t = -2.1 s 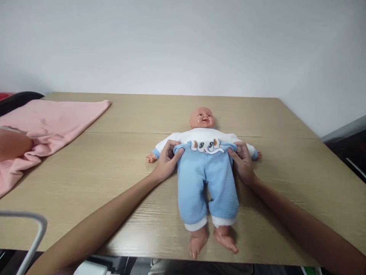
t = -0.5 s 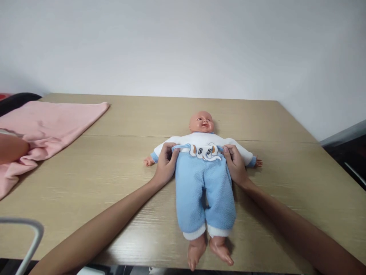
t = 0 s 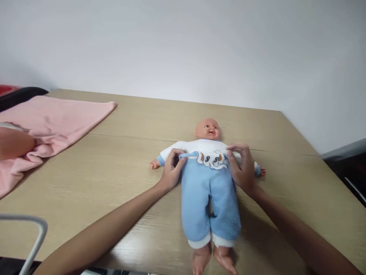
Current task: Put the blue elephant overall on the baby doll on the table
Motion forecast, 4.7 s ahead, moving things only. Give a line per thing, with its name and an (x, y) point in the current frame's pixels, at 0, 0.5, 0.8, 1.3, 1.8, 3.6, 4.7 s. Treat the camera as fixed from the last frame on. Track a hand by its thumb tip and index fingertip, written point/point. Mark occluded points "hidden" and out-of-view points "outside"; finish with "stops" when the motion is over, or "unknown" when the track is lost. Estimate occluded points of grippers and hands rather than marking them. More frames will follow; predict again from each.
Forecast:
left hand: (185, 156)/(184, 157) (185, 165)/(186, 163) (184, 167)/(185, 164) (179, 173)/(180, 172) (177, 158)/(176, 158) (192, 144)/(193, 142) (180, 159)/(183, 150)
right hand: (229, 151)/(228, 149) (178, 155)/(169, 156) (178, 147)/(171, 143) (190, 149)/(180, 148) (194, 156)/(200, 161) (203, 141)/(207, 144) (205, 141)/(209, 144)

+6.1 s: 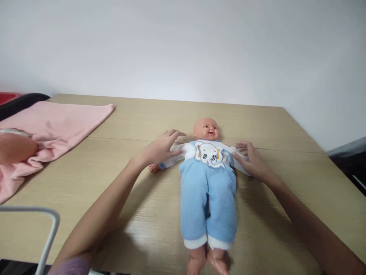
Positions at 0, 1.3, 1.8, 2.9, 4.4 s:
left hand: (185, 151)/(186, 139) (235, 158)/(233, 156) (233, 158)/(233, 156) (228, 153)/(226, 151) (225, 148)/(222, 148)
right hand: (232, 153)/(237, 146) (235, 149)/(244, 144) (229, 163)/(228, 159) (236, 159)/(238, 159) (229, 153)/(227, 149)

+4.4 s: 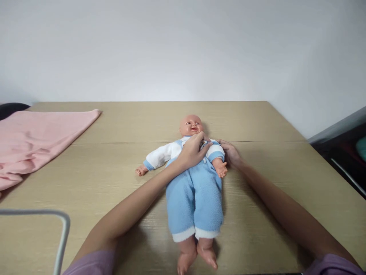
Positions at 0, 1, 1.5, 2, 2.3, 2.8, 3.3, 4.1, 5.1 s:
left hand: (211, 144)/(209, 144) (209, 139)/(206, 140) (205, 138)/(204, 137) (203, 142)/(206, 138) (203, 142)/(206, 139) (204, 142)/(206, 139) (210, 144)/(210, 141) (223, 166)/(220, 163) (215, 140)/(214, 140)

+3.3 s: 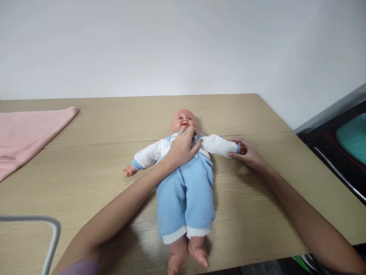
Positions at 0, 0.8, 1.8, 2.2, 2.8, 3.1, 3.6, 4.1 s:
blue elephant overall: (185, 185) (186, 186) (186, 186) (186, 185) (185, 185) (184, 184) (182, 184) (178, 184)
left hand: (200, 140)/(200, 137) (214, 162)/(211, 159) (204, 136)/(203, 136) (212, 157)/(217, 142) (207, 151)/(208, 140) (205, 146)/(200, 136) (185, 136)/(181, 139) (158, 128)/(168, 126)
right hand: (228, 154)/(229, 144) (230, 147)/(232, 140) (229, 158)/(229, 144) (230, 153)/(235, 142) (219, 156)/(220, 146) (215, 158)/(213, 155) (214, 160)/(212, 161) (214, 160)/(212, 161)

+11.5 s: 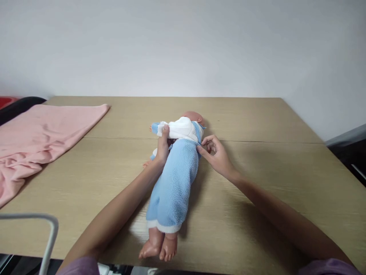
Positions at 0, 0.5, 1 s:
baby doll in white top: (183, 153) (186, 154) (192, 158)
blue elephant overall: (176, 177) (179, 179) (185, 182)
right hand: (196, 146)/(202, 145) (219, 170)/(221, 167) (219, 168)/(220, 166)

